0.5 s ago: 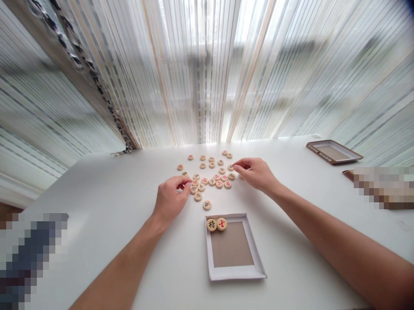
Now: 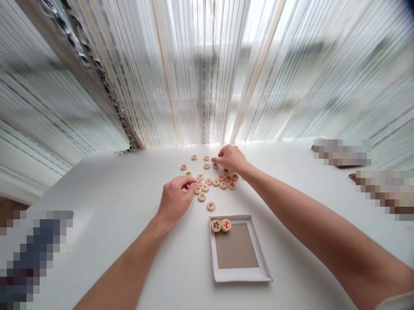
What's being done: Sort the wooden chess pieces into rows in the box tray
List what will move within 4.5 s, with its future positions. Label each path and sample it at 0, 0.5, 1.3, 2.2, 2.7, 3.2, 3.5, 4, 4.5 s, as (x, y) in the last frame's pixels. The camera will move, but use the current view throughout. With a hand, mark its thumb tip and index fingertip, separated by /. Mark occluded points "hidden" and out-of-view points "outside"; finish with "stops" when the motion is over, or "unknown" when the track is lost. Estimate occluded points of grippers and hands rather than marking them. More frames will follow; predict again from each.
round wooden chess piece with black 士 character: (215, 160) (217, 156) (233, 206) (233, 207) (233, 205) (232, 203) (233, 202) (234, 205) (237, 207)
left hand: (192, 183)/(197, 184) (195, 185)/(200, 185) (233, 207)/(235, 205) (238, 213)/(237, 207) (236, 209)/(238, 204) (234, 205)/(232, 196) (234, 206)/(232, 197) (242, 217)/(237, 198) (235, 216)/(239, 202)
right hand: (215, 159)/(217, 156) (215, 157)/(219, 158) (234, 215)/(232, 205) (235, 217)/(236, 211) (237, 209)/(232, 204) (236, 208)/(228, 194) (235, 207)/(228, 195) (234, 221)/(228, 198) (233, 224)/(235, 209)

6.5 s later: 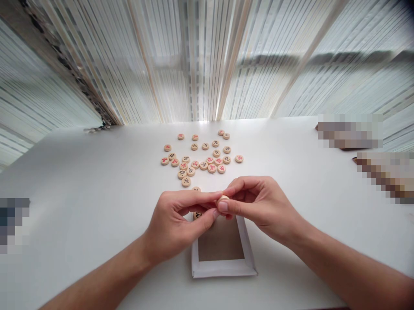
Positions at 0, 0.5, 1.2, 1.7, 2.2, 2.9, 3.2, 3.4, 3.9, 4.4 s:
round wooden chess piece with black 士 character: (223, 202) (219, 199) (218, 196) (217, 193) (215, 192) (216, 193) (217, 194) (217, 197) (216, 198) (221, 203)
left hand: (220, 211)/(230, 197) (219, 210)/(222, 196) (213, 203)/(220, 190) (219, 202)/(215, 186) (220, 199)/(225, 181) (221, 197)/(222, 190) (219, 204)/(218, 187) (220, 209)/(220, 186) (219, 206)/(221, 190) (219, 210)/(232, 194)
right hand: (218, 217)/(223, 202) (219, 208)/(220, 200) (220, 202)/(218, 191) (219, 202)/(214, 184) (219, 200)/(213, 181) (217, 202)/(211, 192) (218, 199)/(215, 200) (218, 199)/(217, 209) (214, 211)/(215, 211) (217, 202)/(227, 213)

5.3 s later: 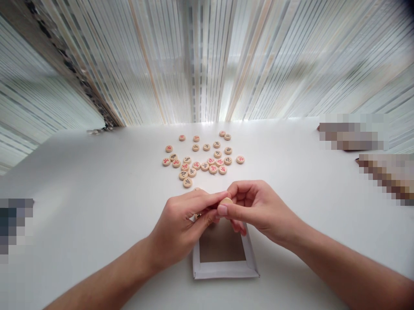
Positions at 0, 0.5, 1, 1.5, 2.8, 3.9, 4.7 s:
round wooden chess piece with black 士 character: (226, 203) (223, 205) (218, 199) (222, 201) (224, 215) stops
left hand: (218, 210)/(234, 196) (222, 214)/(233, 197) (215, 206)/(219, 197) (214, 204)/(221, 203) (204, 193)/(214, 194) (186, 174)/(191, 172) (185, 174)/(191, 172)
right hand: (215, 220)/(227, 211) (217, 218)/(226, 216) (216, 216)/(211, 200) (217, 218)/(214, 199) (229, 218)/(226, 220) (231, 192)/(234, 201) (230, 151)/(227, 152)

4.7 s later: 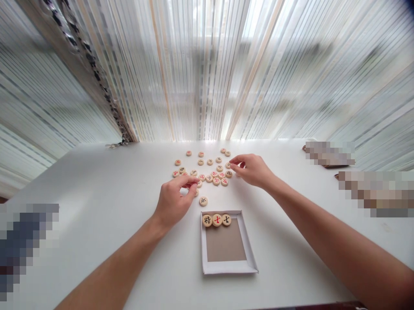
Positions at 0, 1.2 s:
round wooden chess piece with dark character: (219, 160) (228, 178)
left hand: (195, 184)/(200, 183) (209, 191)/(212, 189)
right hand: (232, 166)/(229, 166) (222, 180)/(224, 179)

